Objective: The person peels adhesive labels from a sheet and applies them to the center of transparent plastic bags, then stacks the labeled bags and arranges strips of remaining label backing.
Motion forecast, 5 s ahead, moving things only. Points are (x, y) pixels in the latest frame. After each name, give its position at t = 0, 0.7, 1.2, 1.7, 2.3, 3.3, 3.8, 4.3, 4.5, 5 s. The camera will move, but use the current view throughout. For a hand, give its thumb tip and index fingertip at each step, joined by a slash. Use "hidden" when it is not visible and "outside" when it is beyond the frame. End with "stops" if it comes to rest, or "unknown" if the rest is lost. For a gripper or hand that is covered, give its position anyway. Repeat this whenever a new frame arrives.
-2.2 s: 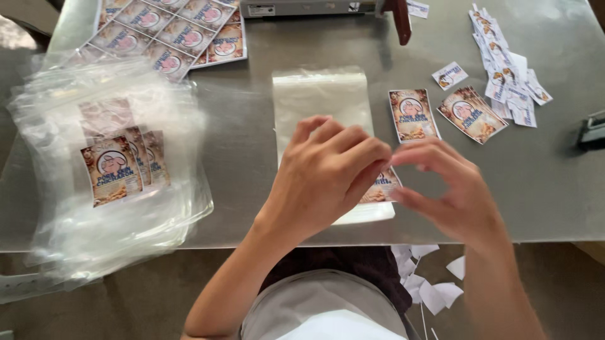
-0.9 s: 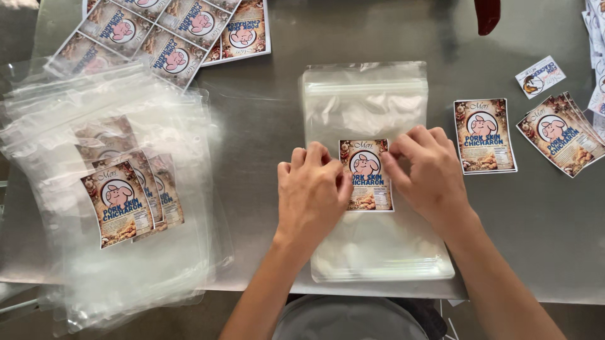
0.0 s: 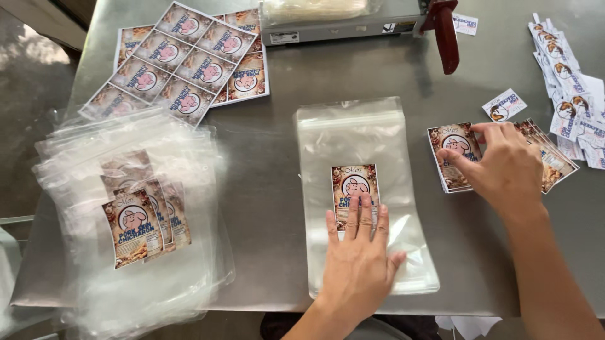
pork chicharon label: (355, 196) (67, 207) (107, 245) stops
clear plastic zip bag: (361, 198) (70, 209) (112, 249) stops
pork chicharon label: (544, 159) (510, 153) (520, 173) (478, 207) (381, 288) (429, 288) (455, 288) (370, 159) (358, 183) (352, 188)
left hand: (401, 250)/(379, 206) (124, 277)/(115, 229) (248, 294)/(234, 252) (445, 262)/(448, 239) (416, 276)/(419, 268) outside (490, 291)/(506, 281) (352, 177)/(344, 181) (339, 194)/(333, 200) (338, 199)/(328, 184)
right hand: (443, 151)/(477, 131) (485, 155)/(511, 127) (516, 144)/(534, 137) (454, 245)/(460, 238) (434, 273)/(437, 262) outside (488, 303)/(491, 270) (391, 135)/(393, 141) (369, 160)/(380, 162) (353, 181)/(364, 157)

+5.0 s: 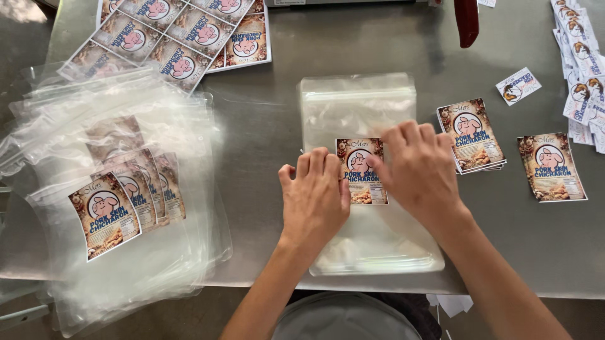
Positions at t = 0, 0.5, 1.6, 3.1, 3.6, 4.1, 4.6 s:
pork chicharon label: (362, 171) (361, 167) (120, 178) stops
clear plastic zip bag: (367, 175) (370, 173) (125, 182) stops
pork chicharon label: (551, 167) (547, 162) (536, 195) hidden outside (469, 304) (399, 129)
left hand: (345, 182)/(336, 166) (417, 239)/(384, 182) (370, 287)/(336, 187) (437, 247)/(441, 238) (513, 334)/outside (461, 257)/(483, 260) (367, 154)/(358, 154)
right hand: (362, 164)/(376, 139) (546, 150)/(573, 142) (540, 211)/(550, 192) (451, 235)/(453, 235) (512, 279)/(484, 256) (517, 287)/(523, 274) (429, 119)/(432, 120)

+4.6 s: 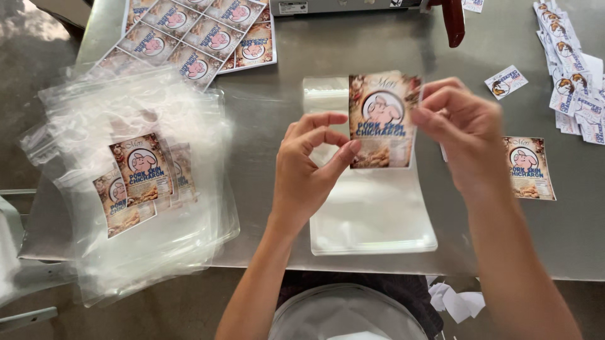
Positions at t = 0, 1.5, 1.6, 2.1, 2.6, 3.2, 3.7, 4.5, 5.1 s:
pork chicharon label: (383, 121) (355, 165) (356, 165) (244, 179) (101, 196) stops
clear plastic zip bag: (369, 170) (369, 170) (365, 162) (242, 151) (106, 201) stops
pork chicharon label: (527, 168) (523, 172) (526, 174) (509, 171) (476, 191) (378, 249) (379, 271) (500, 323) (390, 207)
left hand: (358, 146)/(351, 147) (393, 228)/(378, 185) (389, 223)/(383, 189) (219, 217)/(236, 149) (227, 247)/(202, 192) (411, 250)/(404, 228) (416, 264)/(415, 254) outside (388, 195)/(377, 153)
right hand: (414, 116)/(417, 117) (513, 168)/(556, 164) (515, 167)/(551, 164) (528, 158)/(542, 158) unknown

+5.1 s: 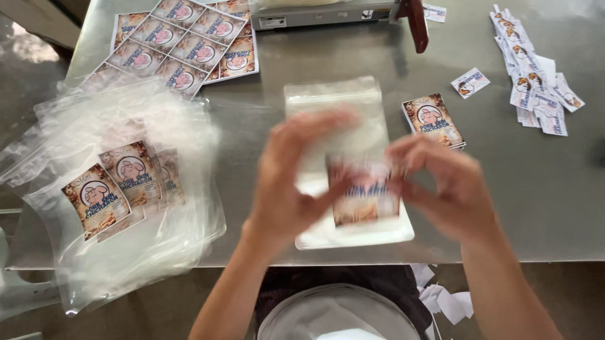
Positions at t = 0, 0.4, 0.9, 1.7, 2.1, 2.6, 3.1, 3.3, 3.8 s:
pork chicharon label: (364, 190) (343, 146) (333, 162) (329, 152) (109, 144) (152, 169) stops
clear plastic zip bag: (344, 162) (344, 162) (344, 162) (335, 158) (111, 146) (154, 173) stops
pork chicharon label: (433, 121) (433, 121) (433, 121) (433, 121) (428, 128) (438, 135) (450, 160) (398, 199) (367, 211)
small stack of chicharon labels: hidden hidden hidden hidden hidden (430, 135) (444, 165) stops
left hand: (362, 181)/(350, 144) (327, 160)/(320, 163) (323, 181)/(314, 175) (341, 205)/(331, 173) (138, 236)/(121, 192) (257, 221)/(245, 177) (374, 214)/(364, 155) (421, 211)/(418, 181) (390, 220)/(386, 209)
right hand: (389, 187)/(401, 181) (362, 133)/(366, 137) (347, 161)/(358, 153) (416, 129)/(440, 105) (418, 130)/(443, 102) (462, 118)/(470, 118) (488, 179)/(488, 168) (441, 215)/(442, 206) (409, 219)/(406, 211)

